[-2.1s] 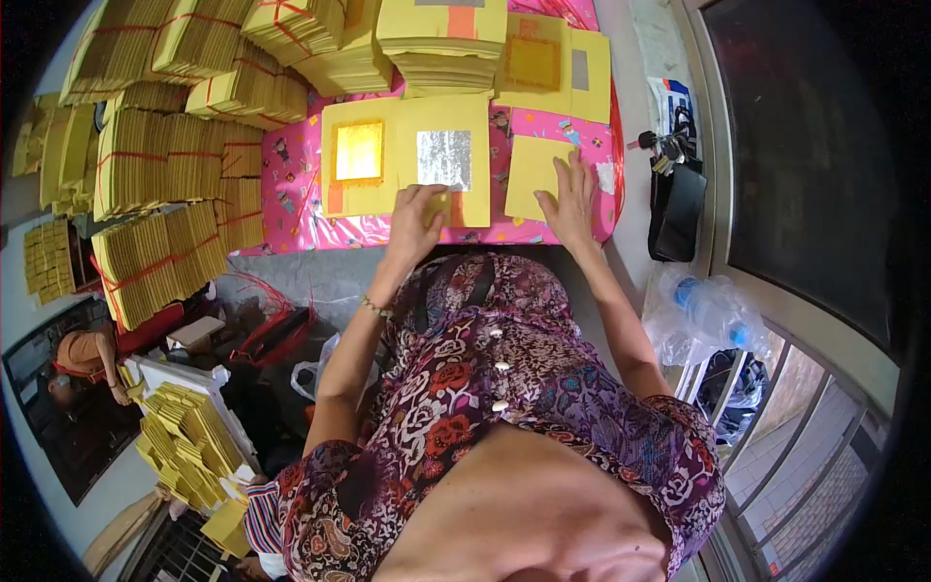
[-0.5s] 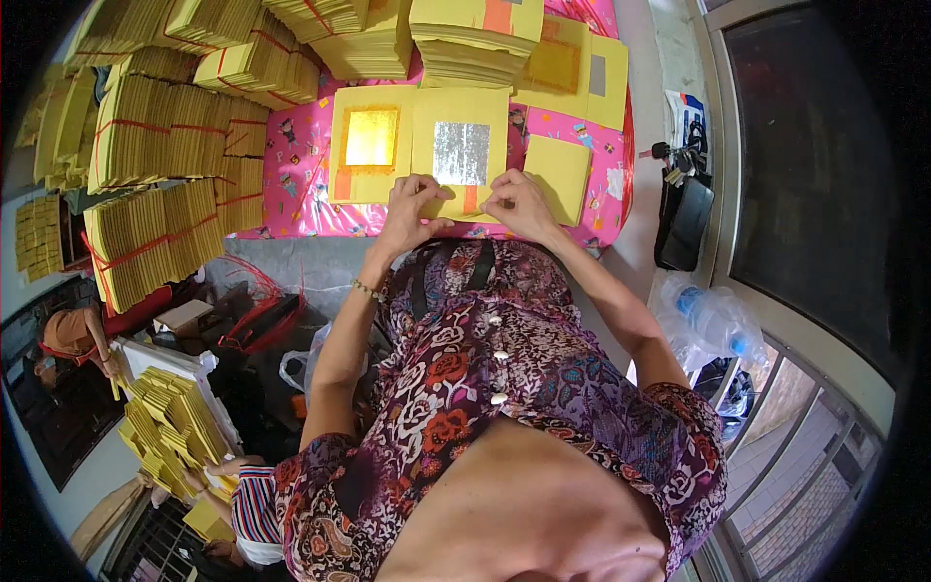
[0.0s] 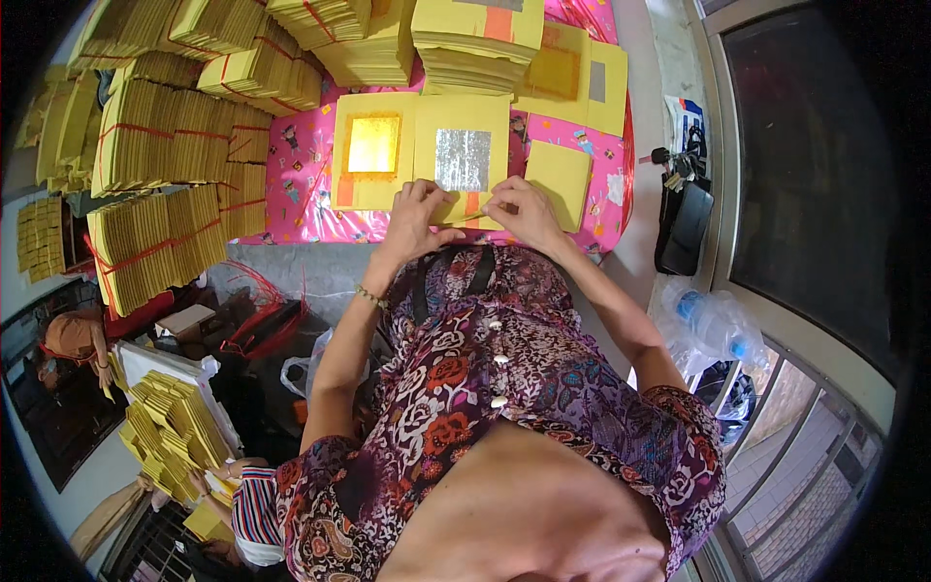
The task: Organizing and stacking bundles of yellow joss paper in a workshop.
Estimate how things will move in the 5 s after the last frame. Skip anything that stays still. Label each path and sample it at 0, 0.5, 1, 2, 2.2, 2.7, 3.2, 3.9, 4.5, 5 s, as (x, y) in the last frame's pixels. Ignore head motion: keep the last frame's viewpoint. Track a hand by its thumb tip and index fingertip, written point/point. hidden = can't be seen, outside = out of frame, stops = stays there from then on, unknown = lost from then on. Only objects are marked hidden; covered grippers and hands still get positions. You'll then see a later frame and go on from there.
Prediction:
bunch of yellow joss paper with silver foil: (463, 159) (459, 137) (461, 181) (480, 168) (477, 169) (484, 171) (484, 174) (498, 176) stops
left hand: (452, 226)/(451, 198) (420, 180)/(417, 159) (425, 187)/(415, 156) (462, 182)/(452, 153) (463, 179)/(453, 154) (466, 147)/(461, 134) (465, 148)/(458, 137) (479, 166)/(467, 133) stops
right hand: (487, 212)/(494, 211) (504, 157)/(529, 113) (489, 192)/(508, 121) (480, 191)/(492, 146) (478, 188)/(492, 150) (491, 169)/(488, 145) (492, 168)/(485, 153) (497, 189)/(513, 139) (498, 195)/(516, 141) (497, 187)/(511, 139)

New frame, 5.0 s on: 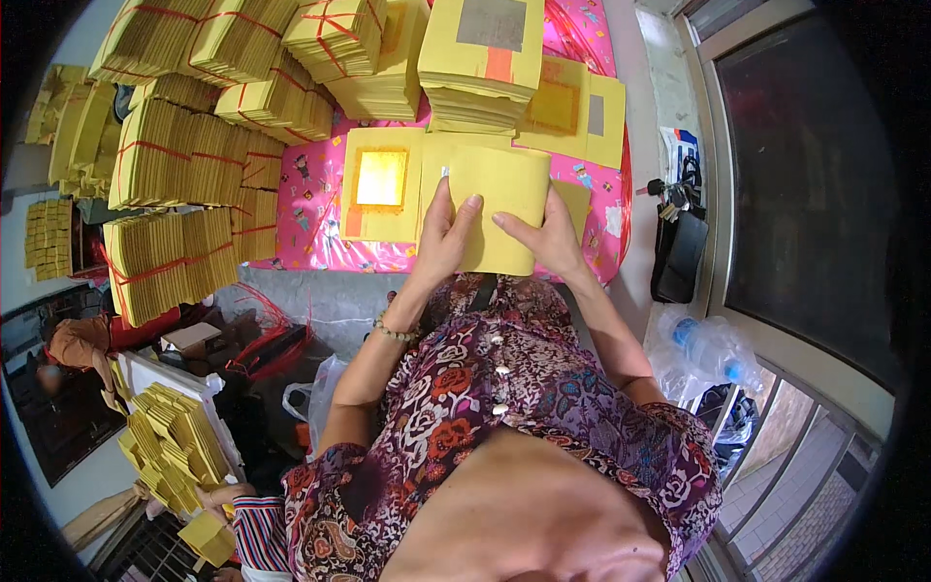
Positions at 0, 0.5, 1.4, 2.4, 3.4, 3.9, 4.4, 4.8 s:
bunch of yellow joss paper with silver foil: (498, 208) (489, 208) (505, 229) (555, 217) stops
bunch of yellow joss paper with silver foil: (439, 167) (439, 167) (439, 167) (439, 167) (439, 167) (439, 167) (439, 167) (459, 188)
left hand: (478, 197)/(472, 168) (470, 184)/(473, 171) (469, 207)/(469, 185) (516, 201)/(512, 196) (526, 205)/(514, 195) (465, 247)/(470, 218) (443, 255)/(449, 229) (448, 253)/(449, 235)
right hand: (498, 214)/(511, 171) (500, 187)/(493, 183) (515, 218)/(506, 214) (544, 249)/(544, 255) (539, 231)/(564, 200) (543, 225)/(567, 192) (486, 258)/(484, 235) (485, 243)/(489, 241)

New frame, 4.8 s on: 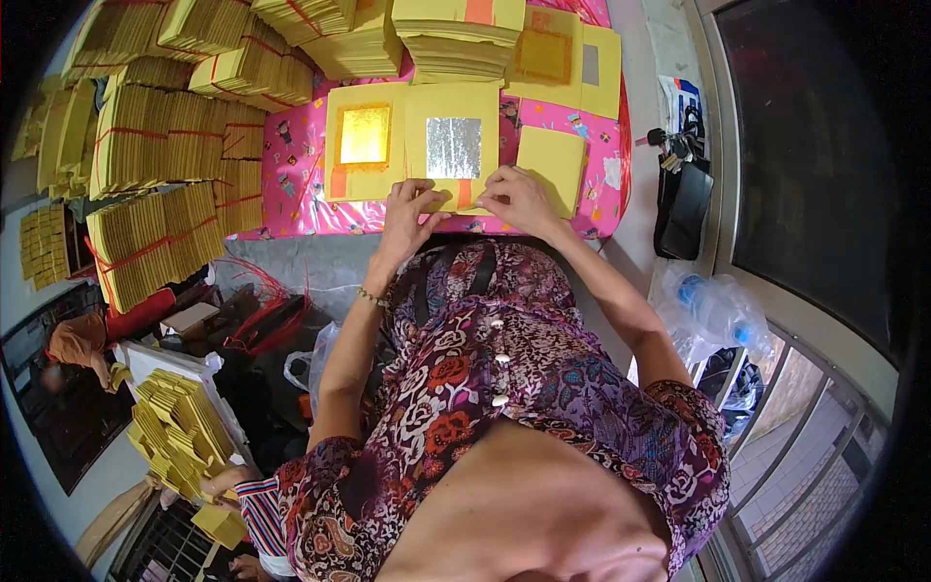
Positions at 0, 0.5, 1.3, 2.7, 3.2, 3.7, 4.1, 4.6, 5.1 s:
bunch of yellow joss paper with silver foil: (452, 147) (454, 149) (455, 148) (467, 130) (487, 182) (479, 179) (484, 170) (508, 185) (506, 189)
left hand: (443, 215)/(444, 195) (446, 213)/(445, 195) (446, 213)/(446, 194) (427, 185)/(437, 158) (453, 175)/(436, 141) (452, 149)/(452, 125) (466, 139)/(464, 120) (481, 162)/(467, 122) (477, 158)/(465, 121)
right hand: (482, 203)/(487, 201) (481, 200)/(486, 199) (481, 199)/(487, 198) (483, 165)/(510, 122) (492, 177)/(486, 136) (494, 159)/(488, 135) (508, 145)/(496, 136) (536, 151)/(516, 137) (538, 142)/(517, 128)

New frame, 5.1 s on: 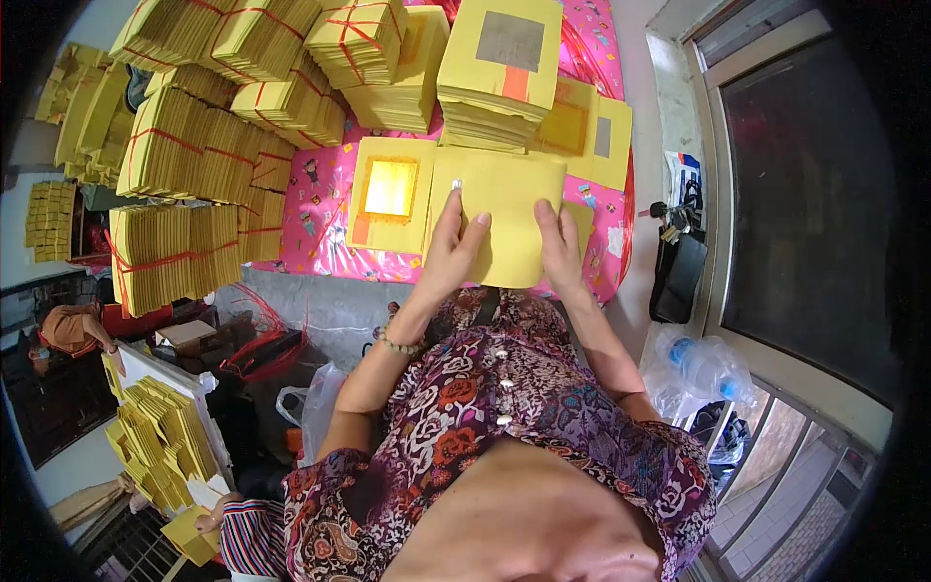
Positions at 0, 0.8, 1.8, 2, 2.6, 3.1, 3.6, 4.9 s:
bunch of yellow joss paper with silver foil: (509, 221) (502, 211) (511, 224) (513, 228) (501, 234) (511, 226) (522, 226) (541, 242)
left hand: (486, 213)/(479, 180) (486, 200)/(486, 177) (492, 216)/(482, 183) (492, 217)/(483, 189) (485, 215)/(478, 193) (496, 204)/(495, 184) (509, 204)/(510, 188) (528, 227)/(523, 222)
right hand: (539, 202)/(523, 190) (529, 182)/(512, 175) (536, 212)/(533, 181) (536, 216)/(534, 184) (542, 195)/(534, 190) (535, 208)/(528, 203) (537, 227)/(530, 230) (560, 241)/(560, 248)

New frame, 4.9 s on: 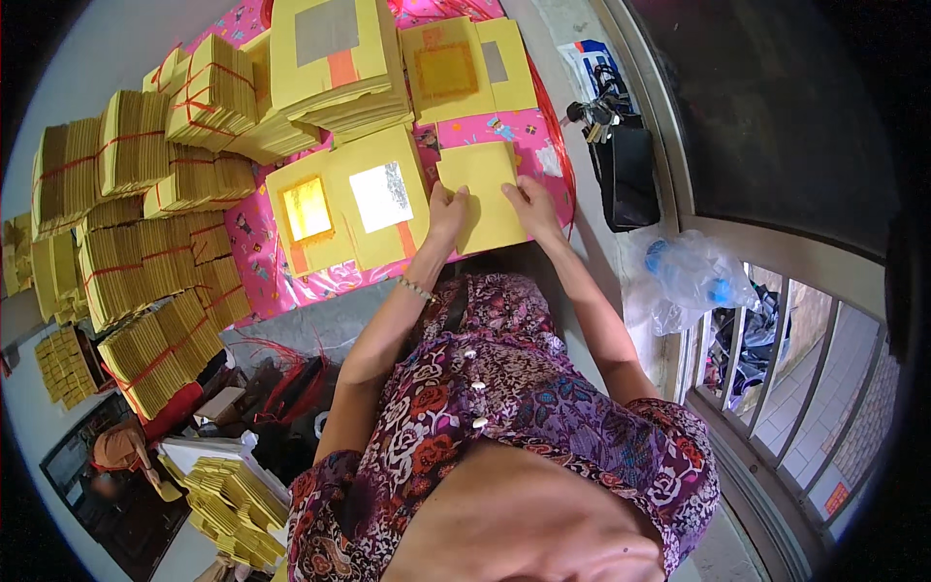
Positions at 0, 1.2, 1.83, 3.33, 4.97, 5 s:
bunch of yellow joss paper with silver foil: (483, 195) (462, 194) (436, 219) stops
left hand: (465, 185)/(459, 181) (475, 194)/(455, 169) (402, 260)/(394, 233) (405, 255)/(399, 239) (416, 251)/(395, 238) (416, 251)/(395, 238)
right hand: (503, 186)/(506, 193) (500, 188)/(511, 152) (447, 248)/(430, 220) (438, 232)/(441, 226) (443, 230)/(445, 216) (441, 233)/(443, 216)

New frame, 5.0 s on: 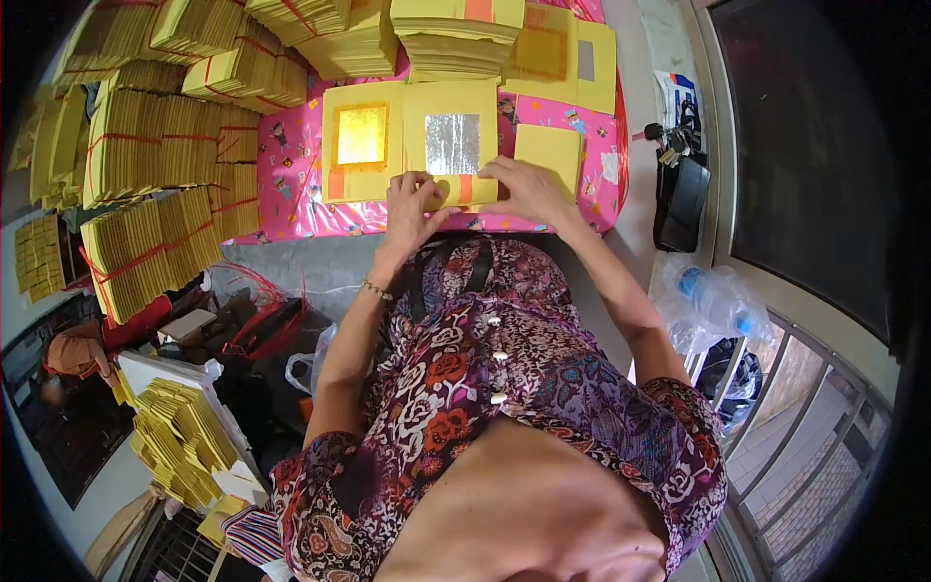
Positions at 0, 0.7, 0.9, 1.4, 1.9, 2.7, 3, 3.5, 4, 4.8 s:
bunch of yellow joss paper with silver foil: (451, 144) (459, 125) (459, 142) (470, 155) (471, 171) (481, 159) (491, 171) (493, 170) (508, 175) (507, 178)
left hand: (454, 212)/(437, 193) (427, 182)/(440, 159) (444, 177)/(447, 161) (456, 172)/(430, 133) (459, 180)/(450, 154) (471, 173)/(460, 145) (477, 166)/(474, 144) (470, 152)/(463, 134) (486, 167)/(477, 133) (485, 167)/(473, 137)
right hand: (485, 201)/(491, 185) (480, 162)/(511, 112) (482, 165)/(492, 108) (475, 181)/(474, 139) (471, 197)/(473, 152) (492, 178)/(515, 120) (499, 163)/(498, 137) (500, 164)/(500, 135) (509, 181)/(519, 128) (526, 155)/(517, 138)

